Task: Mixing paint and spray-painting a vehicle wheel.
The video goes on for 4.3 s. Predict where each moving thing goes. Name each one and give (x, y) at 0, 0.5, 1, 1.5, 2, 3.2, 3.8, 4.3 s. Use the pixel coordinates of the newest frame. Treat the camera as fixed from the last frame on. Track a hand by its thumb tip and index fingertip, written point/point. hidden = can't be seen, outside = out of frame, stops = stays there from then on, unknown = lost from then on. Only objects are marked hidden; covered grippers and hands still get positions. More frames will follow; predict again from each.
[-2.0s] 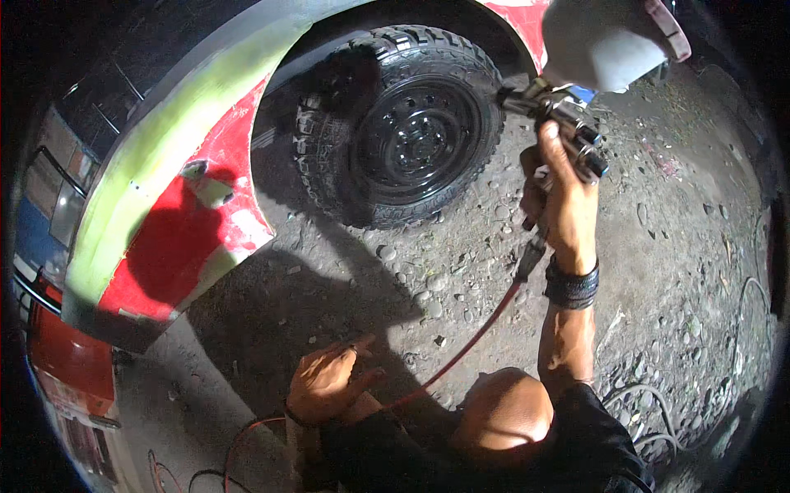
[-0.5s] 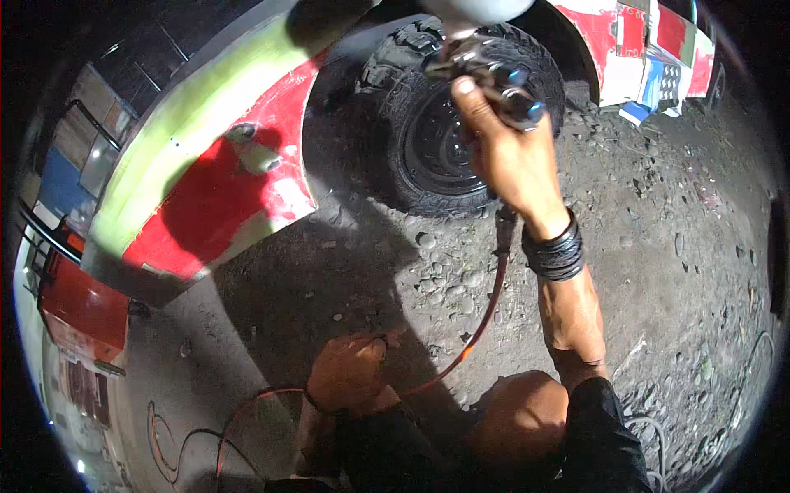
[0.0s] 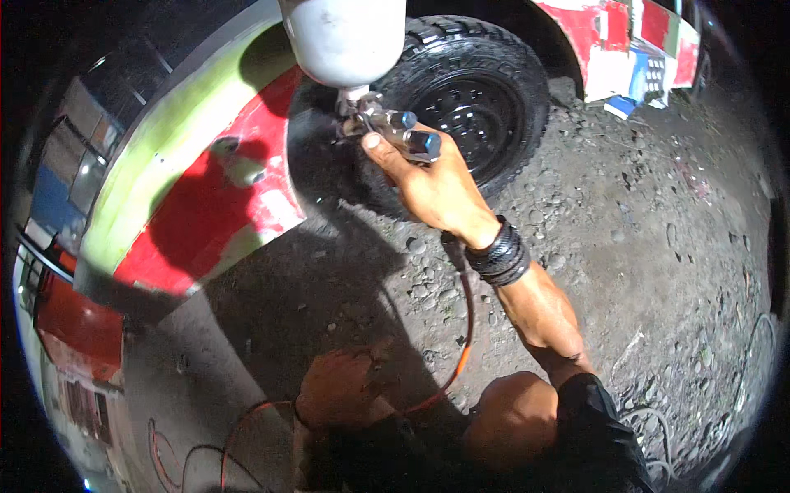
paint spray gun with white cup and air hose: (355, 94) (577, 45) (618, 66) (488, 55) (620, 71) (471, 149) (570, 82) (444, 162)
left hand: (388, 379)/(380, 343) (398, 373)/(387, 345) (402, 370)/(386, 352) (408, 371)/(395, 344) (401, 373)/(386, 351) stops
right hand: (373, 142)/(371, 133) (550, 58)/(550, 57) (588, 85)/(590, 83) (485, 94)/(473, 92) (611, 86)/(590, 91) (472, 187)/(478, 220) (578, 105)/(544, 138) (457, 192)/(455, 209)

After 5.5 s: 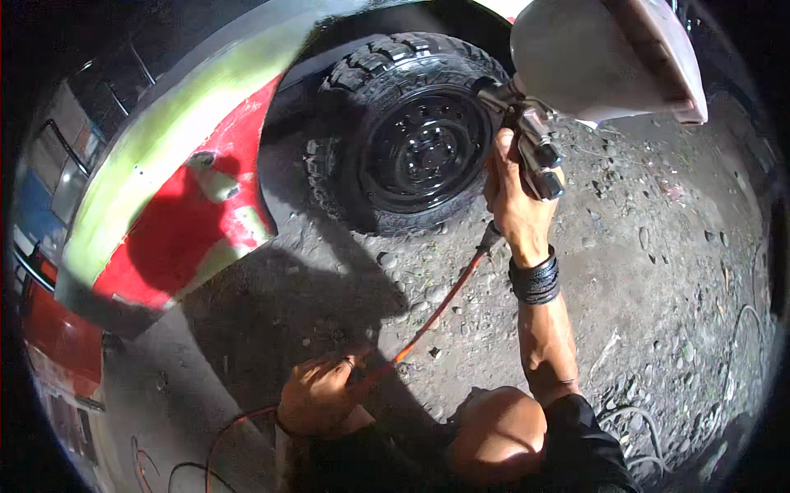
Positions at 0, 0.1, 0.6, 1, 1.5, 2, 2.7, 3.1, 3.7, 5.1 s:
paint spray gun with white cup and air hose: (533, 101) (550, 98) (574, 109) (579, 123) (583, 143) (584, 101) (590, 92) (612, 147) (633, 103) (597, 105)
right hand: (493, 141)/(506, 122) (511, 131)/(527, 112) (547, 132)/(562, 114) (554, 147)/(575, 134) (560, 168)/(576, 156) (557, 128)/(577, 113) (557, 118)/(558, 116) (593, 165)/(590, 163) (621, 136)/(592, 169) (603, 155)/(561, 173)

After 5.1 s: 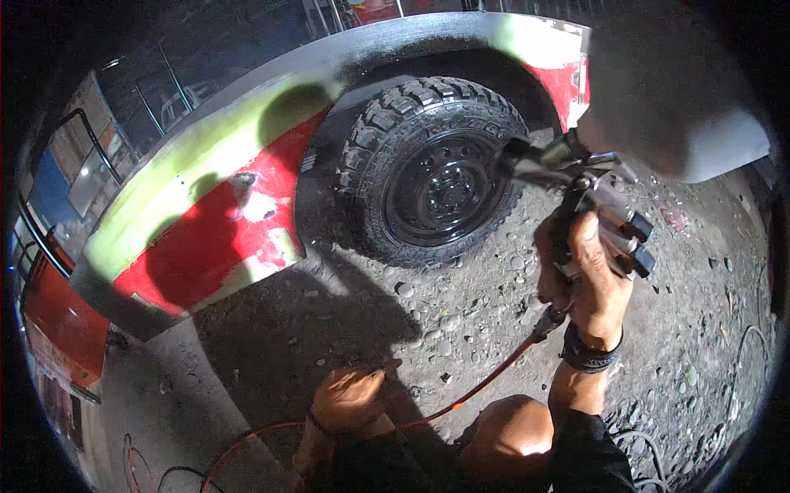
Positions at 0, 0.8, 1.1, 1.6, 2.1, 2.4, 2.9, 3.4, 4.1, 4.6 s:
paint spray gun with white cup and air hose: (590, 163) (613, 124) (651, 130) (510, 231) (545, 186) (565, 184) (593, 153) (614, 237) (592, 214) (599, 217)
left hand: (383, 396)/(379, 374) (383, 388)/(387, 370) (393, 390)/(391, 367) (386, 397)/(383, 373) (389, 401)/(383, 373) (393, 397)/(384, 372) (394, 397)/(384, 374) (400, 394)/(388, 365) (407, 391)/(393, 363) (400, 395)/(387, 365)
right hand: (591, 202)/(562, 216) (601, 159)/(584, 174) (638, 155)/(618, 176) (494, 276)/(491, 260) (538, 230)/(521, 243) (558, 221)/(541, 242) (585, 186)/(573, 192) (600, 259)/(596, 260) (582, 250)/(569, 263) (588, 248)/(572, 268)

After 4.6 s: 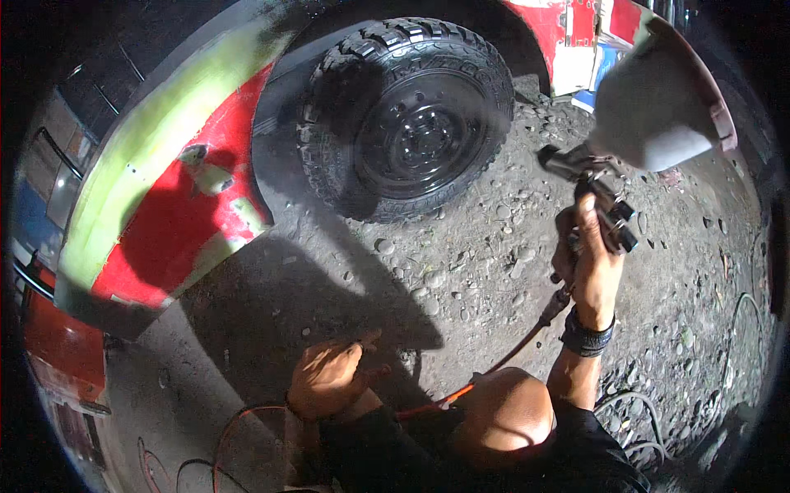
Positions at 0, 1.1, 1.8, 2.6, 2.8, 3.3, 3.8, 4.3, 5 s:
paint spray gun with white cup and air hose: (597, 160) (489, 236) (476, 238) (502, 235) (466, 244) (471, 210) (563, 212) (600, 159) (563, 197)
right hand: (586, 196)/(566, 219) (485, 273)/(485, 251) (468, 274)/(472, 255) (496, 272)/(506, 252) (462, 282)/(470, 261) (443, 254)/(444, 228) (544, 242)/(541, 247) (594, 190)/(584, 203) (555, 227)/(543, 238)

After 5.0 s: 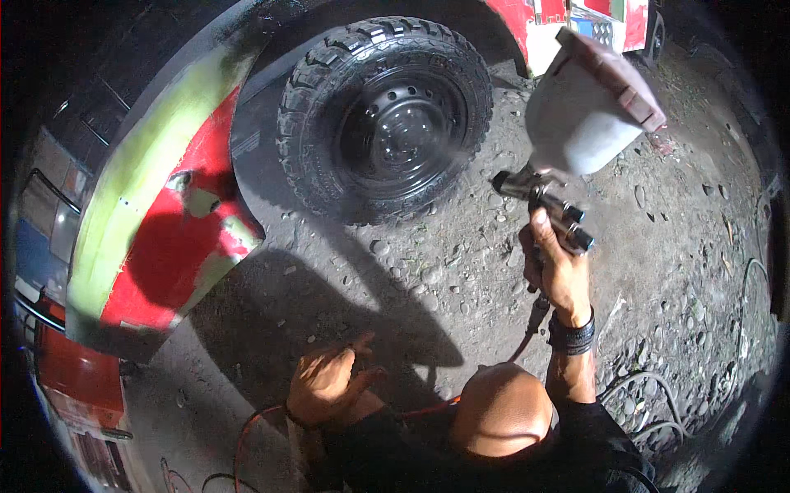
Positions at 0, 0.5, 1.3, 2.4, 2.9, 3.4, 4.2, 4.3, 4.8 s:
paint spray gun with white cup and air hose: (546, 179) (568, 196) (554, 224) (540, 245) (568, 216) (572, 214) (582, 186) (579, 181) (520, 213)
left hand: (378, 373)/(363, 342) (376, 376)/(362, 343) (375, 374)/(363, 347) (361, 379)/(356, 350) (374, 377)/(359, 354) (371, 378)/(351, 357) (372, 378)/(355, 350) (373, 377)/(356, 351) (373, 376)/(354, 360)
right hand: (539, 211)/(529, 224) (560, 227)/(551, 247) (532, 259)/(534, 242) (540, 264)/(523, 278) (571, 235)/(549, 255) (573, 233)/(552, 257) (582, 203)/(563, 217) (579, 199)/(562, 205) (522, 235)/(516, 244)

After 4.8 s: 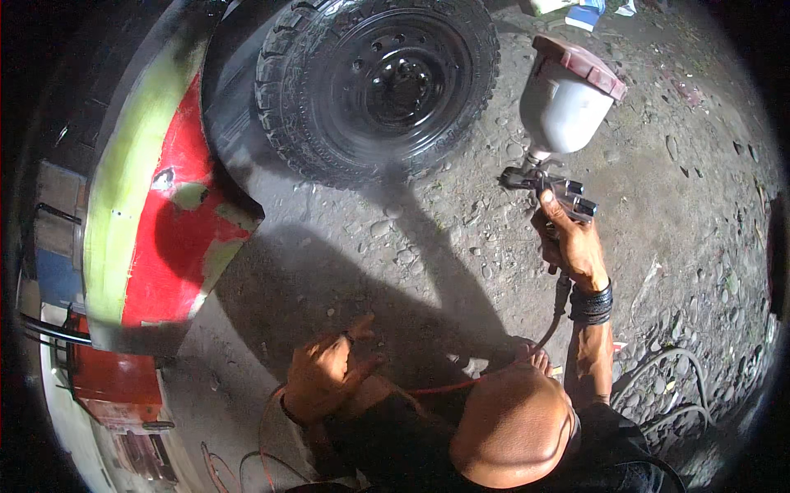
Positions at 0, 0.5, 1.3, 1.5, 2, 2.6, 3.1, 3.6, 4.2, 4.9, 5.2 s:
paint spray gun with white cup and air hose: (541, 166) (532, 180) (611, 167) (598, 176) (626, 118) (549, 114) (409, 151) outside (390, 17) outside outside
left hand: (379, 359)/(360, 341) (379, 363)/(361, 341) (378, 361)/(365, 329) (372, 360)/(368, 332) (380, 360)/(363, 326) (368, 406)/(342, 364) (355, 437)/(336, 400) (326, 419)/(308, 388) (332, 402)/(327, 369) (519, 239)/(553, 217) (530, 203)/(562, 182)
right hand: (544, 193)/(539, 202) (530, 203)/(526, 217) (611, 181)/(593, 195) (595, 190)/(580, 206) (623, 141)/(605, 166) (558, 164)/(538, 174) (423, 191)/(436, 201) (456, 1)/(456, 83) (410, 102)/(410, 106) (568, 23)/(540, 33) outside/(529, 8)

